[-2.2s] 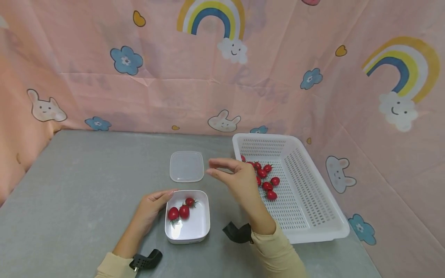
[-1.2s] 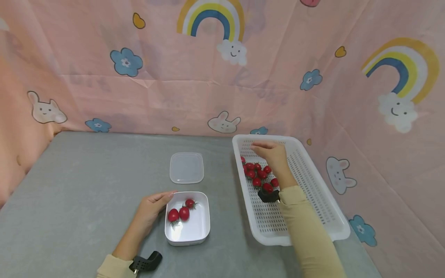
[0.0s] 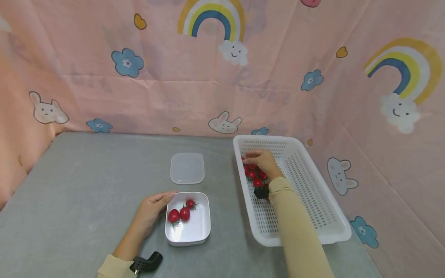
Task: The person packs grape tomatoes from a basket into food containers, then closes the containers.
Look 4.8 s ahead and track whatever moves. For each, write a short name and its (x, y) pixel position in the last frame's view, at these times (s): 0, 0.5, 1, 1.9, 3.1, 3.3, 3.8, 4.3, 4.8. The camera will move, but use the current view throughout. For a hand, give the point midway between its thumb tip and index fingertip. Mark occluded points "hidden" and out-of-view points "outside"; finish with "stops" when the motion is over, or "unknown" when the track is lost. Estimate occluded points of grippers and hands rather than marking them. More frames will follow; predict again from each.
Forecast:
red grape tomato: (243, 160) (243, 159) (243, 155) (231, 138) (185, 192) (182, 198) (180, 207) stops
right hand: (250, 157) (249, 159) (249, 155) (238, 137) (190, 191) (188, 197) (186, 207) (188, 195) (212, 162)

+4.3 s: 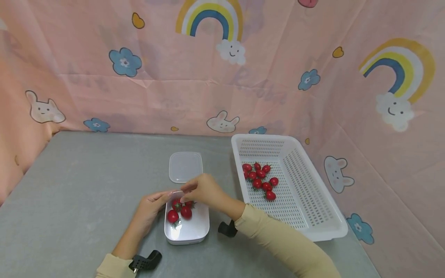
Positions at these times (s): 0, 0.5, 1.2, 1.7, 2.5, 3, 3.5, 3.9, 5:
red grape tomato: (266, 168) (266, 168) (266, 168) (266, 168) (266, 168) (266, 168) (265, 152) (253, 146) (189, 183)
right hand: (187, 194) (211, 161) (257, 146) (274, 148) (278, 161) (273, 164) (273, 148) (263, 142) (197, 177)

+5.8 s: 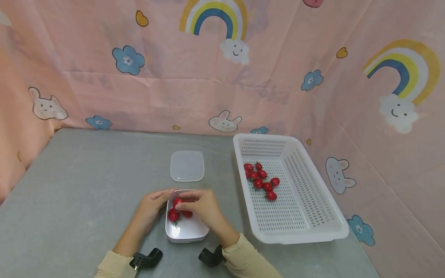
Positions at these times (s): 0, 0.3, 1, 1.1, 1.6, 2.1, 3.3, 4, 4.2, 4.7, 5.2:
red grape tomato: (259, 166) (259, 166) (259, 166) (259, 166) (259, 166) (259, 166) (258, 166) (256, 155) (252, 149) (237, 146) (209, 164)
right hand: (184, 200) (183, 201) (204, 181) (210, 176) (242, 156) (266, 146) (266, 161) (262, 154) (259, 147) (245, 144) (217, 163)

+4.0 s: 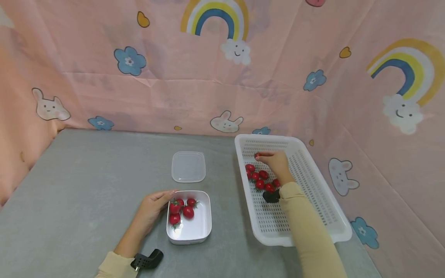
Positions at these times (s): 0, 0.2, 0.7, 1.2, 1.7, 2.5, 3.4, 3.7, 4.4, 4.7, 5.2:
red grape tomato: (257, 156) (253, 150) (239, 147) (210, 165) (189, 190) (186, 200) stops
right hand: (264, 155) (261, 148) (246, 145) (218, 163) (196, 187) (192, 201) (229, 150) (251, 144) (264, 154) (261, 160) (259, 163)

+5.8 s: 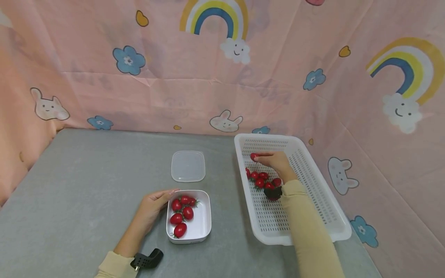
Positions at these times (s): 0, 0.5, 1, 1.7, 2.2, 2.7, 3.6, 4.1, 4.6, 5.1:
red grape tomato: (254, 157) (248, 147) (228, 158) (201, 182) (188, 199) (178, 206) (176, 211) stops
right hand: (261, 156) (255, 146) (236, 156) (208, 180) (195, 198) (186, 206) (186, 201) (197, 186) (223, 169) (252, 156)

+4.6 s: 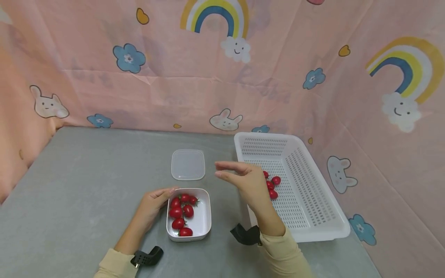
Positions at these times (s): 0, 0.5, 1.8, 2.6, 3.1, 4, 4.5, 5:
red grape tomato: (265, 175) (265, 175) (265, 175) (263, 174) (263, 169) (243, 151) (212, 166) (183, 189)
right hand: (224, 168) (252, 155) (272, 161) (268, 169) (268, 166) (251, 150) (219, 164) (190, 186)

